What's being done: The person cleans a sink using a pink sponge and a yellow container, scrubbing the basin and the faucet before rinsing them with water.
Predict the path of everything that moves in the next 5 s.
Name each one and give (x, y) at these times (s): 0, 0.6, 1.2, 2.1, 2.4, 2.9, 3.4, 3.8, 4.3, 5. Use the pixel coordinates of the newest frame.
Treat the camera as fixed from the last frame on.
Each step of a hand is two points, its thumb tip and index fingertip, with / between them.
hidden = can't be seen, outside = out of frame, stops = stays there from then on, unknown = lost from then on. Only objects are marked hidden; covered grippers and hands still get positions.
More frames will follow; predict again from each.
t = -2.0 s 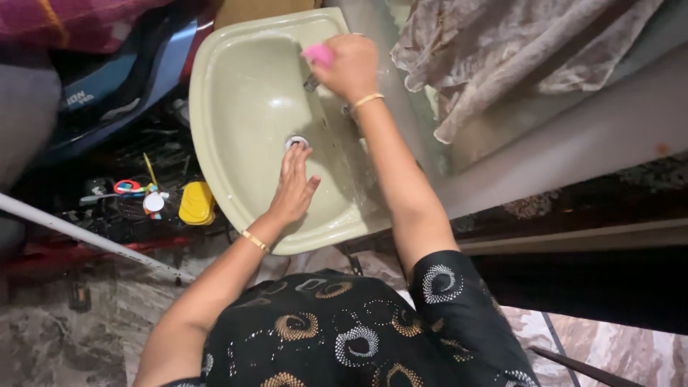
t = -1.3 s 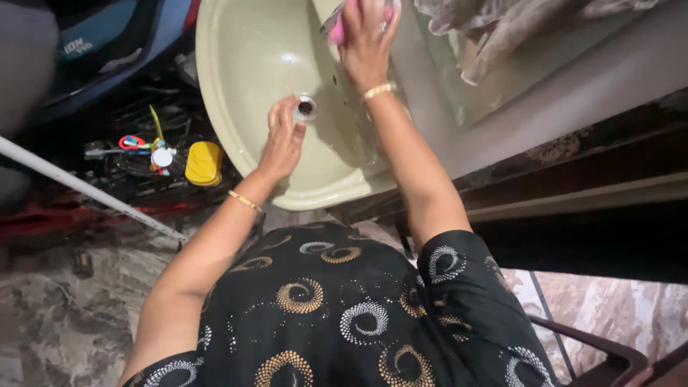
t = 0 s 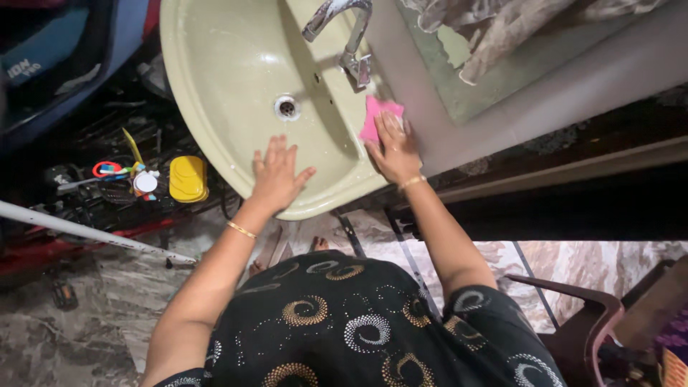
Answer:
pink sponge: (380, 117) (380, 136) (374, 118) (401, 140) (288, 193) (383, 200) (293, 192) (416, 171) (292, 191) (299, 187)
left hand: (313, 170)/(293, 146) (351, 172)/(339, 132) (323, 163)/(305, 124) (284, 164)/(260, 128) (259, 172)/(235, 139) (253, 175)/(233, 147) (266, 169)/(254, 136) (314, 171)/(297, 151) (307, 168)/(303, 172) (310, 170)/(304, 172)
right hand: (367, 143)/(378, 113) (367, 168)/(383, 129) (364, 155)/(377, 118) (393, 153)/(401, 145) (283, 213)/(271, 189) (388, 196)/(375, 196) (285, 215)/(269, 206) (414, 189)/(407, 181) (313, 213)/(311, 197) (324, 202)/(314, 191)

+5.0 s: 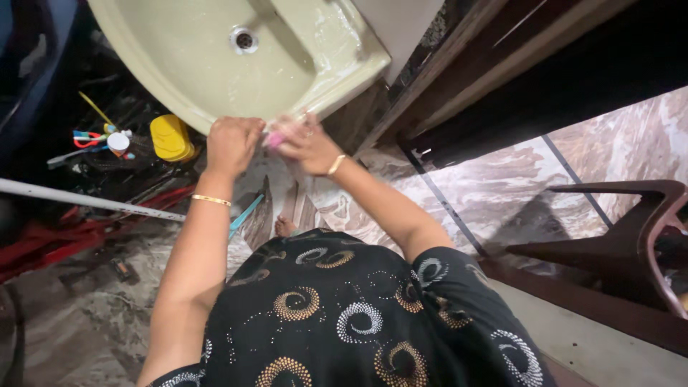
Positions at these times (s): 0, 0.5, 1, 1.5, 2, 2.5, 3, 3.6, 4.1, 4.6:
pink sponge: (276, 139) (364, 93) (316, 58) (193, 128) (234, 164) (272, 198) (272, 198) (272, 198) (272, 198) hidden
left hand: (263, 124)/(259, 126) (269, 127)/(259, 131) (248, 134)/(244, 130) (194, 143)/(188, 115) (168, 113)/(151, 91) unknown
right hand: (292, 155)/(277, 145) (369, 103)/(363, 100) (313, 80)/(306, 53) (204, 152)/(188, 129) (241, 178)/(229, 138) (226, 160)/(202, 113) (253, 162)/(225, 136) (240, 116)/(237, 103) (294, 194)/(282, 183) (300, 189)/(302, 190)

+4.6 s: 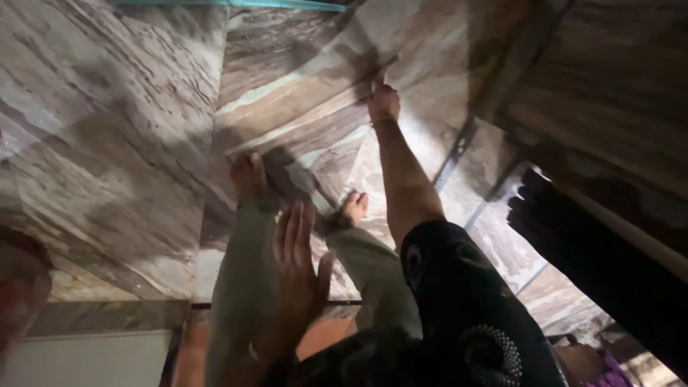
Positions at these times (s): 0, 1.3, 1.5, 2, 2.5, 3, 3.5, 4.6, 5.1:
pink sponge: hidden outside (658, 341) hidden hidden outside hidden hidden outside
left hand: (329, 250)/(309, 212) outside (586, 385)/(674, 383) unknown
right hand: (369, 87)/(369, 88) (633, 328)/(659, 312) (648, 293)/(620, 271) outside outside/(683, 384) outside/(679, 370) outside/(675, 361) unknown

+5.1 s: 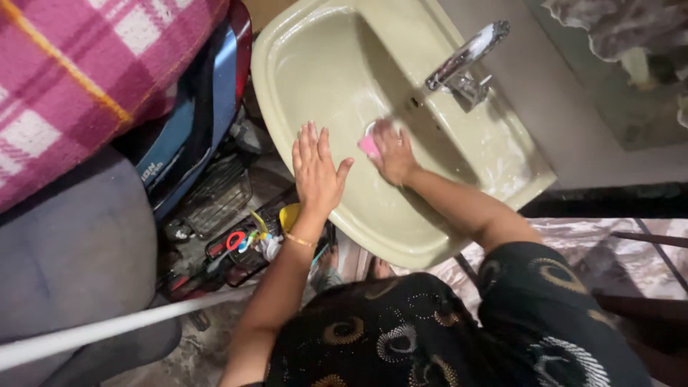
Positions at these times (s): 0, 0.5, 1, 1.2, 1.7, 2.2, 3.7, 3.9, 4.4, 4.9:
pink sponge: (370, 145) (339, 79) (386, 131) (389, 126) (333, 84) (364, 170) (365, 195) (316, 133) (392, 194) (362, 101)
left hand: (354, 159)/(323, 128) (350, 153)/(316, 120) (355, 151)/(323, 122) (357, 152)/(324, 124) (357, 148)/(323, 117) (360, 150)/(328, 127) (347, 151)/(327, 133) (345, 153)/(325, 133) (347, 159)/(328, 145) (341, 154)/(322, 136)
right hand: (367, 156)/(372, 128) (336, 98)/(341, 68) (331, 166)/(326, 141) (370, 155)/(371, 126) (317, 119)/(315, 86) (354, 189)/(351, 160) (355, 202)/(354, 173) (313, 167)/(305, 147) (375, 217)/(378, 185) (343, 136)/(345, 103)

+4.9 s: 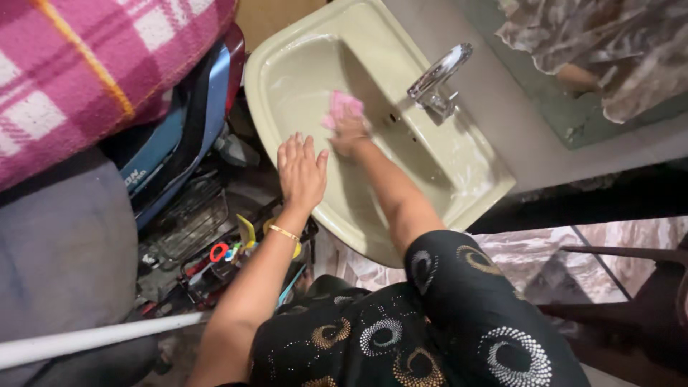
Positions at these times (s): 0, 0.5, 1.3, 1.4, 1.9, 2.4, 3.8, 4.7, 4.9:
pink sponge: (344, 108) (333, 195) (377, 105) (398, 131) (395, 114) (389, 17) (439, 49) (411, 12) (414, 30)
left hand: (325, 153)/(307, 136) (327, 154)/(311, 138) (321, 154)/(305, 139) (321, 155)/(306, 141) (323, 155)/(310, 142) (317, 151)/(303, 138) (412, 63)/(413, 23) (396, 34)/outside (389, 34)/(387, 22)
right hand: (327, 143)/(328, 113) (326, 198)/(318, 178) (379, 136)/(370, 115) (397, 163)/(391, 143) (395, 148)/(385, 137) (354, 75)/(374, 27) (399, 144)/(394, 111) (399, 139)/(396, 130) (399, 135)/(398, 126)

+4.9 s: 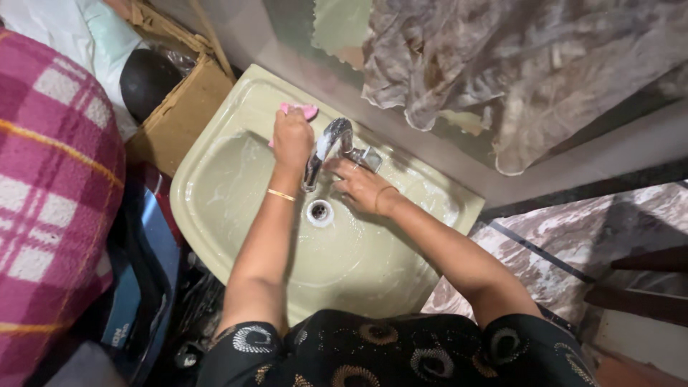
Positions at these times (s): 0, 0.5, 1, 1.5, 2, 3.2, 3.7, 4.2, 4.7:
pink sponge: (299, 113) (301, 85) (303, 53) (264, 51) (352, 102) (432, 152) (393, 184) (395, 185) (434, 169)
chrome faucet handle: (369, 159) (369, 159) (369, 159) (369, 159) (369, 159) (369, 159) (369, 159) (399, 153) (377, 158)
left hand: (299, 112)/(292, 105) outside (319, 69)/(290, 41) (282, 68)/(264, 47) (348, 117)/(350, 102) (334, 149)/(325, 123) (379, 165)/(386, 144) (395, 149)/(389, 149) (348, 178)/(338, 165)
right hand: (341, 197)/(337, 190) (344, 193)/(334, 186) (344, 190)/(338, 183) (346, 194)/(339, 187) (367, 202)/(358, 196) (443, 185)/(429, 170) (407, 207)/(398, 196) (395, 193)/(399, 174) (428, 196)/(435, 180)

